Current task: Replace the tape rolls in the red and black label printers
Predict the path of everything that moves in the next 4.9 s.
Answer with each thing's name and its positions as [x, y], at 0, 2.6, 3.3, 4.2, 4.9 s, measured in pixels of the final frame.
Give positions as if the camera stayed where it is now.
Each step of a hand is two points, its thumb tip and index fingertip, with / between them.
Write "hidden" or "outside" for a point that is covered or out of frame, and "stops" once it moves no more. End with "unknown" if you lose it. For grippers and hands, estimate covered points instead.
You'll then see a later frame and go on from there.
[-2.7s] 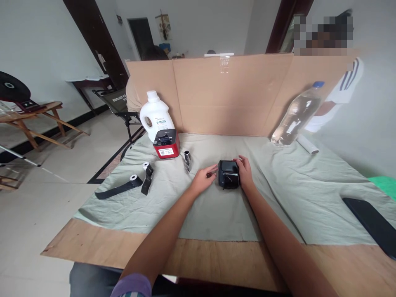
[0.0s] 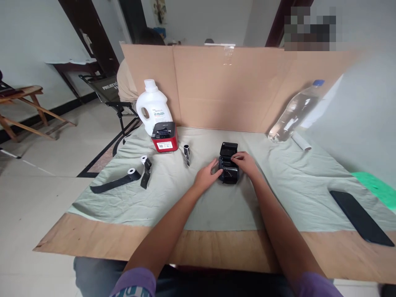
black tape roll: [146, 163] [218, 161] [225, 161] hidden hidden
black tape roll: [228, 161] [164, 159] stops
right hand: [231, 159]/[232, 159] [215, 157]/[210, 152] [225, 159]/[222, 157] [235, 162]/[233, 163] [237, 166]/[233, 161]

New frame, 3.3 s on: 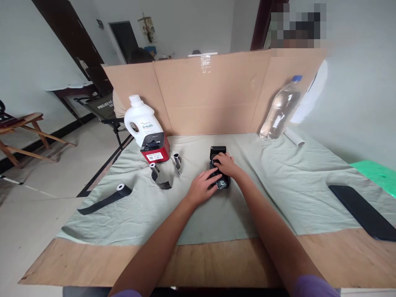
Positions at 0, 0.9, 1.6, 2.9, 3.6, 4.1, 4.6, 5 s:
black label printer: [221, 176] [219, 174] [218, 173] [288, 150] stops
red label printer: [155, 148] [155, 148] [155, 148] [155, 148] [155, 148] [157, 148] [172, 132] [219, 165]
left hand: [216, 184]/[222, 175] [216, 184]/[223, 181] [220, 187]/[211, 164] [292, 156]/[275, 147] [133, 138]/[134, 137] [145, 146]/[146, 140] [157, 136]/[158, 123] [210, 172]/[203, 155]
right hand: [216, 163]/[213, 161] [225, 165]/[223, 166] [227, 169]/[224, 164] [297, 150]/[291, 149] [195, 147]/[194, 141] [158, 160]/[166, 140] [170, 147]/[185, 124] [217, 178]/[230, 157]

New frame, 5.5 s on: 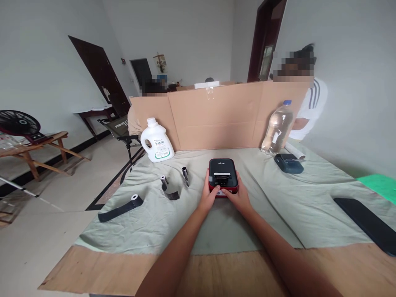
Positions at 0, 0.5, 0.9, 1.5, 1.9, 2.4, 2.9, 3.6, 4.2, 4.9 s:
black tape roll: [164, 181] [164, 181] [164, 181] [164, 181] [164, 181] [164, 181] [164, 181] [160, 180] [211, 154] [222, 172]
black tape roll: hidden hidden hidden hidden hidden [220, 164] [146, 178] [147, 186] stops
left hand: [219, 184]/[209, 168] [218, 184]/[213, 177] [218, 185]/[212, 179] [218, 185]/[213, 179] [218, 185]/[214, 178] [219, 186]/[214, 178] [219, 186]/[213, 176] [220, 186]/[214, 176] [219, 185]/[213, 176] [217, 189]/[223, 183]
right hand: [222, 188]/[235, 169] [223, 187]/[237, 169] [224, 187]/[233, 172] [235, 178]/[236, 165] [221, 170]/[218, 170] [214, 166]/[216, 166] [136, 174]/[147, 177] [160, 181]/[162, 179] [210, 156]/[209, 154] [224, 170]/[221, 167]

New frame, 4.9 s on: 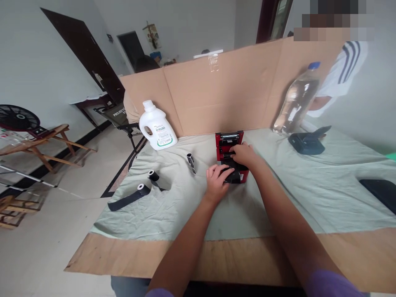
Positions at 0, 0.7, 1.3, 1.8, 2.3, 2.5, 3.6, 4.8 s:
red label printer: [232, 163] [233, 162] [233, 162] [233, 163] [234, 162] [234, 164] [166, 151] [166, 151]
left hand: [226, 176]/[233, 169] [232, 177]/[239, 173] [217, 169]/[221, 158] [219, 169]/[222, 158] [218, 167]/[221, 158] [219, 165]/[216, 156] [156, 151]/[159, 146] [239, 206]/[243, 192]
right hand: [233, 155]/[229, 152] [243, 147]/[242, 145] [245, 156]/[242, 149] [246, 154]/[238, 154] [248, 158]/[243, 156] [237, 178]/[239, 161] [171, 157]/[170, 147] [296, 146]/[320, 144]

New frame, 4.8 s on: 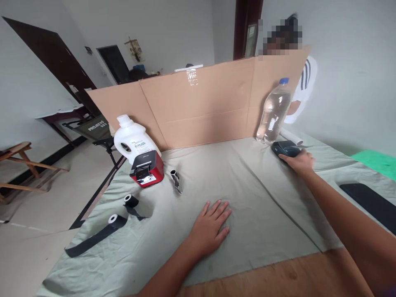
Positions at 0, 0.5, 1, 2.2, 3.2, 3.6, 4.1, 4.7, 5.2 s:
black label printer: [286, 150] [235, 165] [222, 174] [219, 172] [221, 177] [223, 180] [222, 183] stops
left hand: [229, 230]/[233, 211] [231, 236]/[233, 213] [231, 239]/[232, 214] [229, 235]/[231, 213] [229, 238]/[231, 215] [229, 239]/[232, 215] [216, 214]/[221, 212] [210, 189]/[214, 181] [210, 192]/[215, 183]
right hand: [279, 154]/[299, 151] [227, 175]/[236, 169] [215, 180]/[229, 169] [213, 179]/[228, 166] [216, 186]/[232, 173] [217, 190]/[233, 176] [216, 196]/[233, 177] [234, 169]/[229, 165] [234, 168]/[232, 164]

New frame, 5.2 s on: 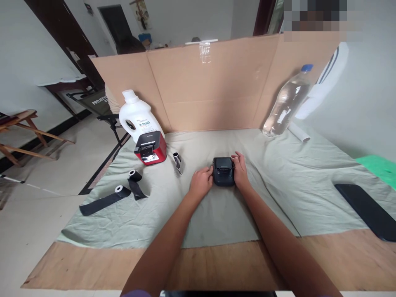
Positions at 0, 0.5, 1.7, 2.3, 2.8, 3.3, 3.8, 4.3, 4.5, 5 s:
black tape roll with long tail: [121, 192] [121, 192] [121, 192] [121, 192] [121, 192] [121, 192] [118, 193] [123, 182] [179, 171] [222, 163]
black tape roll: hidden hidden hidden [174, 182] [142, 193] [158, 185] stops
left hand: [209, 176]/[215, 168] [210, 170]/[214, 161] [220, 168]/[222, 166] [181, 181]/[171, 179] [150, 188]/[140, 191] [165, 185]/[156, 184] [116, 196]/[114, 185] [118, 182]/[117, 185] [175, 170]/[173, 174] [222, 160]/[216, 163]
right hand: [236, 156]/[234, 152] [236, 156]/[233, 152] [238, 155]/[236, 153] [237, 154]/[236, 154] [237, 153]/[235, 154] [236, 153]/[235, 154] [236, 153]/[234, 154] [234, 154]/[234, 153] [234, 153]/[233, 149] [226, 164]/[220, 160]

